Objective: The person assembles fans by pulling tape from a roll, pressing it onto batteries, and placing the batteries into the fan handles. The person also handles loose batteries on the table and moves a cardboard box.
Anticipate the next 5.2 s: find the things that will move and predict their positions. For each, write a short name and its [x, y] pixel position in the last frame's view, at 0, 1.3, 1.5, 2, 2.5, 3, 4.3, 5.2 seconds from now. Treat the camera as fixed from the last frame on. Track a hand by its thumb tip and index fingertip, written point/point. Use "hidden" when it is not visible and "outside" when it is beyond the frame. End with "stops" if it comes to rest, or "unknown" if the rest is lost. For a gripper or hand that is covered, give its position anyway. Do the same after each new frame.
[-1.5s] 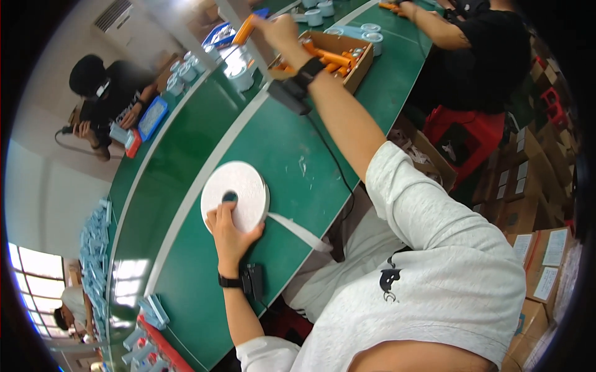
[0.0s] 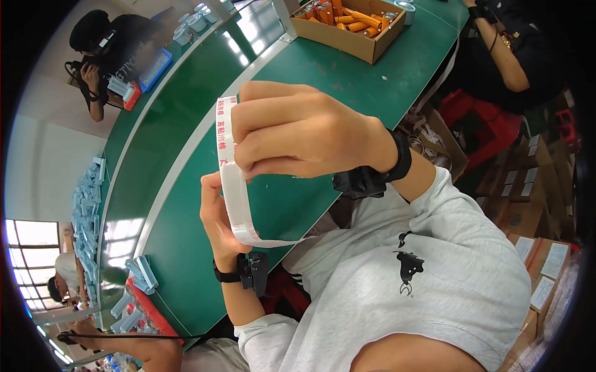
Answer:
white foam tape roll: [233, 167] [170, 184] [157, 197] [164, 188] [166, 185] [164, 182] [174, 176] [176, 166]
handful of orange batteries: hidden hidden hidden hidden hidden [318, 19] [319, 81] [333, 89]
left hand: [262, 230]/[230, 173] [234, 186]/[174, 169] [217, 188]/[160, 178] [203, 180]/[168, 175] [194, 183]/[169, 178] [199, 184]/[173, 177] [212, 183]/[180, 170] [211, 188]/[172, 171]
right hand: [253, 177]/[251, 164] [271, 216]/[270, 211] [263, 210]/[268, 195] [232, 214]/[249, 217] [318, 22]/[318, 9] [315, 38]/[303, 21] [318, 63]/[301, 52] [308, 44]/[303, 39]

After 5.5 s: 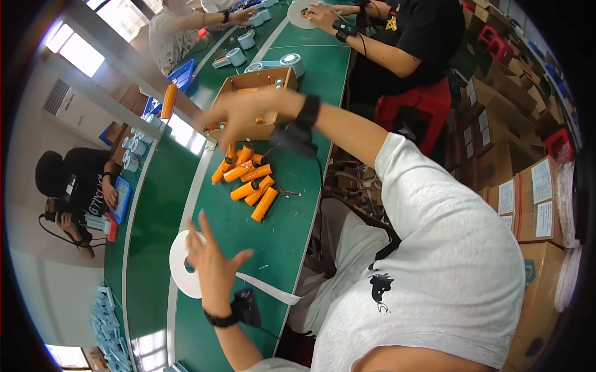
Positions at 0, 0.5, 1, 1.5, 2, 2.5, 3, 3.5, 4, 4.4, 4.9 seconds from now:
white foam tape roll: [187, 263] [187, 263] [187, 263] [187, 263] [187, 263] [187, 263] [187, 263] [182, 273] [174, 293] [182, 290] [193, 282]
shallow cardboard box: [253, 98] [241, 106] [220, 99] [356, 29] [533, 107] hidden hidden hidden hidden hidden hidden
orange battery: hidden hidden hidden hidden hidden hidden [263, 205] [229, 241] [226, 230] [218, 252] [199, 248]
orange battery: hidden hidden hidden hidden hidden hidden [263, 189] [263, 189] [222, 212] [221, 234] [221, 234]
left hand: [247, 254]/[200, 214] [214, 129]/[210, 139] [220, 140]/[206, 140] [223, 154]/[214, 142] [283, 197]/[303, 202] [271, 210]/[272, 181] [221, 287]/[193, 272] [217, 283]/[189, 271] [211, 290]/[181, 295] [227, 288]/[187, 289] [224, 299]/[201, 283]
right hand: [233, 135]/[223, 121] [263, 71]/[283, 67] [244, 112]/[240, 75] [401, 80]/[415, 51] [519, 130]/[518, 136] [356, 191]/[354, 185] [272, 158]/[272, 155] [234, 226]/[226, 232] [246, 231]/[230, 220] [227, 267]/[213, 252] [200, 257]/[185, 241]

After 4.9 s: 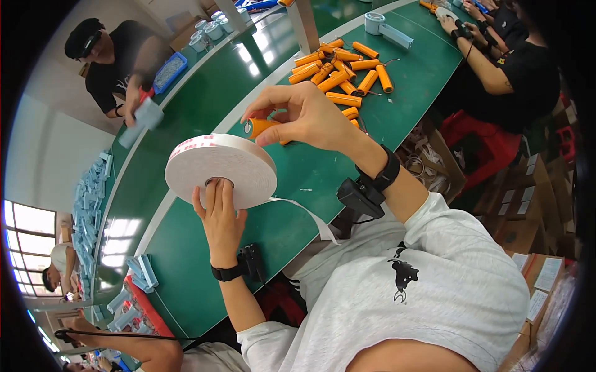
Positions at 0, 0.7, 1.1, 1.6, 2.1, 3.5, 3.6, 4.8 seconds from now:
white foam tape roll: [221, 174] [241, 184] [223, 203] [189, 227] [196, 235] stops
orange battery: [266, 130] [251, 124] [236, 126] [238, 56] [333, 222] [285, 165] [284, 164] [278, 179]
light blue handheld fan: hidden [198, 127] [198, 127] [198, 127] [189, 119] [254, 184] stops
light blue handheld fan: hidden [187, 116] [187, 116] [187, 116] [174, 108] [214, 177] stops
left hand: [238, 208]/[227, 180] [255, 227]/[246, 192] [225, 254]/[220, 217] [205, 267]/[192, 231] [197, 132]/[177, 115] [259, 189]/[260, 181] [259, 189]/[259, 181] [255, 178]/[255, 169]
right hand: [259, 142]/[249, 118] [235, 107]/[235, 107] [230, 99]/[223, 102] [248, 34]/[241, 34] [344, 216]/[326, 191] [282, 171]/[266, 159] [281, 169]/[265, 158] [279, 183]/[279, 175]

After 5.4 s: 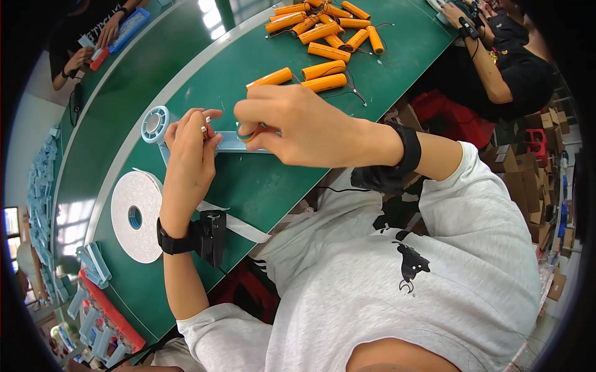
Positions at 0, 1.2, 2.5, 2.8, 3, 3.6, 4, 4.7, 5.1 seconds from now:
orange battery: outside outside outside outside outside outside outside [267, 111] [261, 129]
orange battery: [251, 133] hidden [280, 130] outside [147, 63] [186, 12] stops
light blue handheld fan: [226, 141] [226, 156] [257, 128] [138, 30] [138, 75] [177, 29] stops
light blue handheld fan: [157, 128] [157, 128] [157, 128] [157, 128] [157, 128] [210, 108] [238, 102] [230, 139] [227, 145]
left hand: [214, 135]/[215, 125] [211, 132]/[211, 117] [223, 151]/[225, 115] [140, 49]/[130, 52] [134, 89]/[126, 85] [184, 133]/[172, 122] [209, 157]/[199, 117] [217, 161]/[224, 149] [219, 142]/[219, 133]
right hand: [255, 141]/[257, 129] [236, 138]/[235, 134] [264, 147]/[240, 127] outside outside outside outside [263, 119]/[248, 97] [266, 131]/[259, 114]

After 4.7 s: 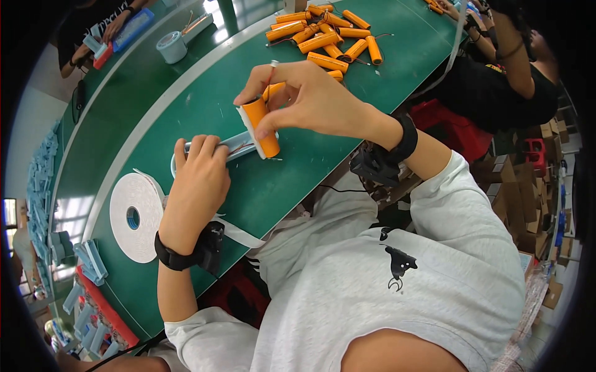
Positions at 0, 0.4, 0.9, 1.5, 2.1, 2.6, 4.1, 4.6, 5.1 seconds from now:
white foam tape roll: [135, 218] [135, 218] [135, 218] [135, 218] [135, 218] [138, 215] [200, 114] [214, 97] [247, 121]
orange battery: [261, 127] [257, 140] [250, 154] [250, 150] [139, 75] [157, 54] stops
orange battery: [275, 90] [275, 90] [275, 90] [275, 90] [275, 90] [275, 90] [260, 80] [284, 84] [328, 21]
light blue handheld fan: [227, 149] [226, 154] [222, 161] [225, 154] [129, 87] [227, 10] stops
left hand: [216, 166]/[223, 154] [217, 148]/[218, 139] [212, 142]/[213, 134] [208, 174]/[208, 133] [125, 103]/[112, 85] [166, 237]/[133, 223] [234, 166]/[198, 128] [264, 139]/[207, 101] [270, 152]/[221, 117]
right hand: [260, 129]/[247, 106] [262, 140]/[256, 124] [254, 149]/[253, 145] [246, 155]/[226, 140] [250, 100]/[251, 100] [246, 96]/[248, 78] [256, 66]/[249, 52] [291, 61]/[279, 54] [368, 11]/[351, 9]

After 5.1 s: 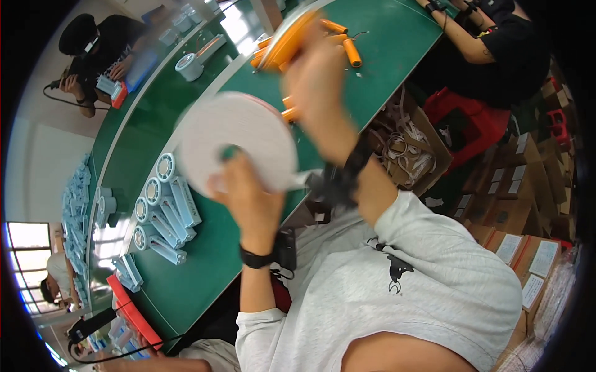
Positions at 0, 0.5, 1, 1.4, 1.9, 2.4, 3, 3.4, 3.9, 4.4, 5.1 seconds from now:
orange battery: [289, 42] [268, 160] [280, 192] [264, 216] [255, 231] [261, 227] [267, 223] [260, 230] hidden hidden [192, 165]
light blue handheld fan: [177, 186] [179, 184] [227, 229] [247, 220] [240, 226] [241, 224] [243, 223] [242, 226] [226, 211] [226, 206] [169, 172]
left hand: [267, 170]/[216, 148] [181, 174]/[159, 151] [218, 233]/[199, 205] [235, 232]/[238, 219] [236, 232]/[232, 230] [232, 221]/[228, 218] [237, 229]/[228, 220] [239, 239]/[241, 219] [224, 218]/[223, 201] [230, 211]/[225, 191] [146, 195]/[134, 168]
right hand: [312, 24]/[297, 27] [273, 155]/[249, 136] [289, 191]/[270, 170] [281, 226]/[257, 214] [267, 236]/[256, 231] [261, 230]/[256, 223] [266, 222]/[242, 201] [264, 232]/[246, 217] [249, 223]/[239, 216] [242, 209]/[249, 207] [270, 152]/[262, 132]

